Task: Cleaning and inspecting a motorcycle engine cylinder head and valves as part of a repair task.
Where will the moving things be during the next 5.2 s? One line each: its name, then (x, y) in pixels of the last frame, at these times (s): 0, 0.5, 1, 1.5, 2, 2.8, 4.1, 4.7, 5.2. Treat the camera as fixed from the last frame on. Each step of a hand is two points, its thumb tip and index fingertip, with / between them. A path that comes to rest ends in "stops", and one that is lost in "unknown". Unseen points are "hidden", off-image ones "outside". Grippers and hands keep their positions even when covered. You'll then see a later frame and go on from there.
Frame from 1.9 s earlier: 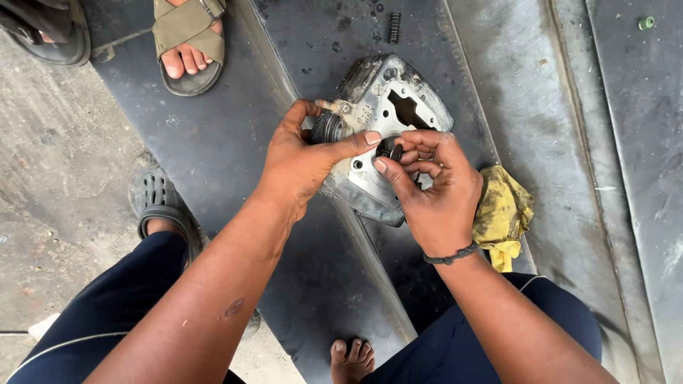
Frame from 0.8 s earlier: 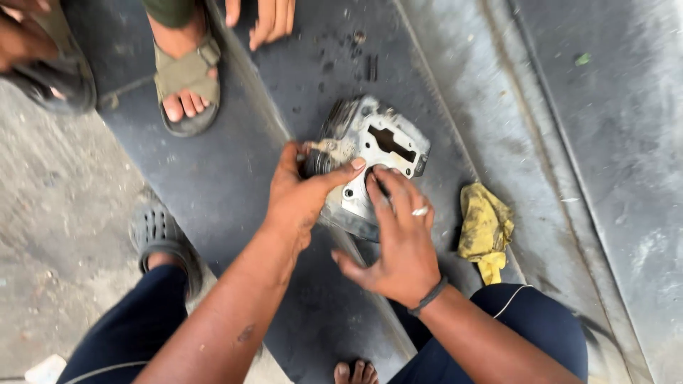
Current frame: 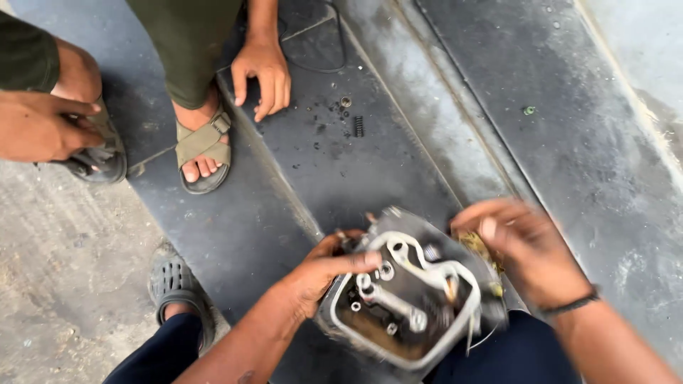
metal engine cylinder head: (411, 290) (375, 251) (371, 252) (372, 257) (380, 256) (387, 258) (393, 252) (364, 262) (368, 233)
small green valve seal: (528, 110) (520, 113) (353, 234) hidden hidden hidden hidden hidden hidden
black coil valve spring: (357, 126) (357, 126) (357, 126) (357, 126) (357, 126) (357, 126) (357, 126) (350, 121) (428, 139)
left hand: (373, 256)/(372, 238) (354, 217)/(345, 220) (350, 214)/(355, 226) (351, 220)/(348, 227) (363, 222)/(353, 225) (387, 230)/(371, 228) (392, 230)/(372, 223) (312, 248)/(313, 251) (322, 212)/(321, 224)
right hand: (482, 227)/(467, 222) (525, 121)/(526, 107) (362, 241)/(357, 230) (371, 249)/(363, 241) (378, 245)/(386, 239) (448, 235)/(453, 236) (411, 236)/(392, 214) (343, 131)/(349, 115) (434, 140)/(437, 140)

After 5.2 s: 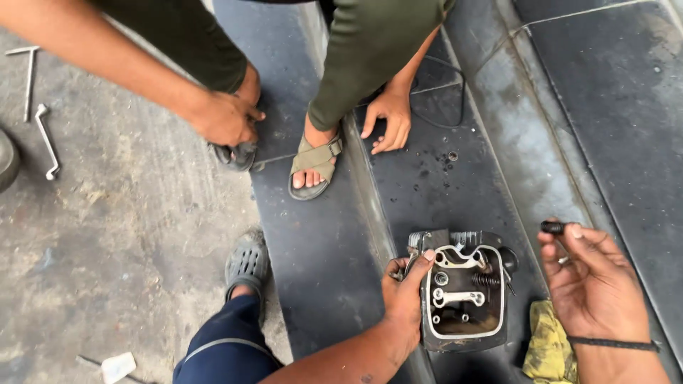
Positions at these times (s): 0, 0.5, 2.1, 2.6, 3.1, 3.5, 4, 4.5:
metal engine cylinder head: (462, 290) (456, 298) hidden (479, 291) stops
stained yellow rag: (549, 345) (549, 345) hidden hidden hidden (551, 357) outside (537, 339)
black coil valve spring: (557, 227) (558, 229) hidden hidden (450, 291) (512, 327) (515, 327) (532, 352)
right hand: (565, 231)/(568, 232) (569, 235)/(588, 234) (407, 213)/(390, 235) unknown

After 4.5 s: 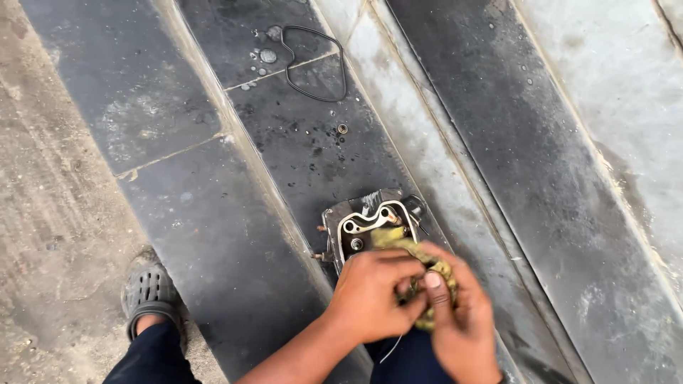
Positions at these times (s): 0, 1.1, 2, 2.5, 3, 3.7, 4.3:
stained yellow rag: (425, 269) (303, 258) (306, 249) (294, 262) (295, 247) (291, 250) (300, 230)
black coil valve spring: (414, 286) (314, 220) (319, 241) hidden hidden (304, 213) (312, 201)
left hand: (425, 294)/(416, 284) (292, 214)/(316, 195) (306, 211)/(305, 223) (286, 214)/(290, 234) (258, 202)/(266, 209) (284, 181)/(305, 201) (275, 175)/(309, 180)
right hand: (428, 272)/(436, 240) (320, 237)/(320, 219) (315, 255)/(329, 236) (311, 177)/(314, 164) (308, 183)/(304, 172) (300, 218)/(298, 204) (307, 212)/(301, 192)

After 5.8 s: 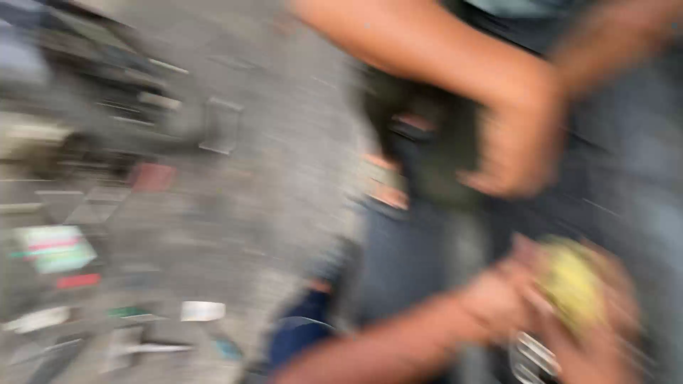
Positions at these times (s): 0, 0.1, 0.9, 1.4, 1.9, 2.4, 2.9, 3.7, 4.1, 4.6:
stained yellow rag: (568, 283) (574, 306) (512, 365) (536, 289) (590, 266) (601, 289) (584, 308) (537, 331) (538, 330) (475, 308)
small round spring retainer: (669, 246) (669, 246) (669, 246) (626, 246) (622, 284) (621, 290) (621, 294) (589, 352) stops
left hand: (437, 206)/(494, 223) (488, 235)/(553, 261) (457, 230)/(548, 232) (533, 224)/(538, 241) (590, 267)/(595, 262) (610, 288)/(611, 280) (601, 281)/(613, 284) (562, 364)/(557, 321) (561, 360)/(554, 320) (564, 308)/(530, 307)
right hand: (505, 250)/(508, 231) (561, 290)/(554, 270) (500, 355)/(500, 322) (630, 258)/(632, 249) (624, 289)/(623, 277) (590, 308)/(590, 296) (594, 310)/(595, 296) (573, 369)/(574, 365) (599, 310)/(602, 307) (572, 245)/(573, 241)

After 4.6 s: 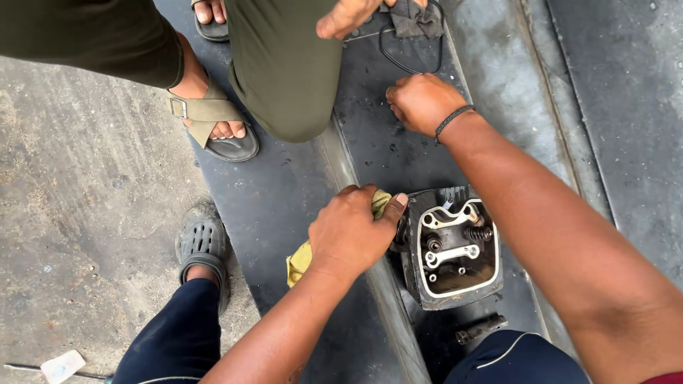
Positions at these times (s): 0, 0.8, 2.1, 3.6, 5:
stained yellow rag: (326, 240) (390, 177) (394, 219) (384, 173) (408, 208)
left hand: (403, 195)/(376, 204) (396, 159)/(395, 152) (432, 240)/(412, 199) (379, 152)/(370, 139) (431, 215)/(424, 195)
right hand: (396, 107)/(395, 102) (409, 164)/(408, 156) (440, 238)/(452, 231) (403, 121)/(403, 116) (464, 215)/(453, 202)

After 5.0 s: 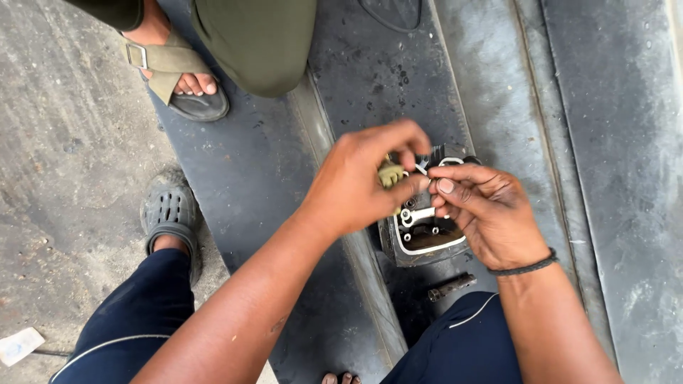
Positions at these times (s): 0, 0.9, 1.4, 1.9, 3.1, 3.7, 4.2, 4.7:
stained yellow rag: (392, 174) (339, 209) (335, 210) (335, 208) (447, 215) (512, 269) (524, 275) (521, 256)
dark metal tubular socket: (451, 287) (451, 287) (451, 287) (451, 287) (451, 287) (451, 287) (451, 287) (441, 276)
left hand: (415, 182)/(410, 161) (408, 216)/(414, 198) (406, 215)/(410, 199) (406, 210)/(412, 197) (463, 202)/(465, 174) (503, 178)/(504, 201) (573, 273)/(544, 256) (521, 251)/(518, 229)
right hand: (448, 184)/(438, 172) (417, 211)/(416, 202) (417, 212)/(417, 203) (420, 210)/(422, 204) (482, 225)/(500, 216) (533, 310)/(539, 304) (548, 258)/(536, 245) (428, 281)/(428, 265)

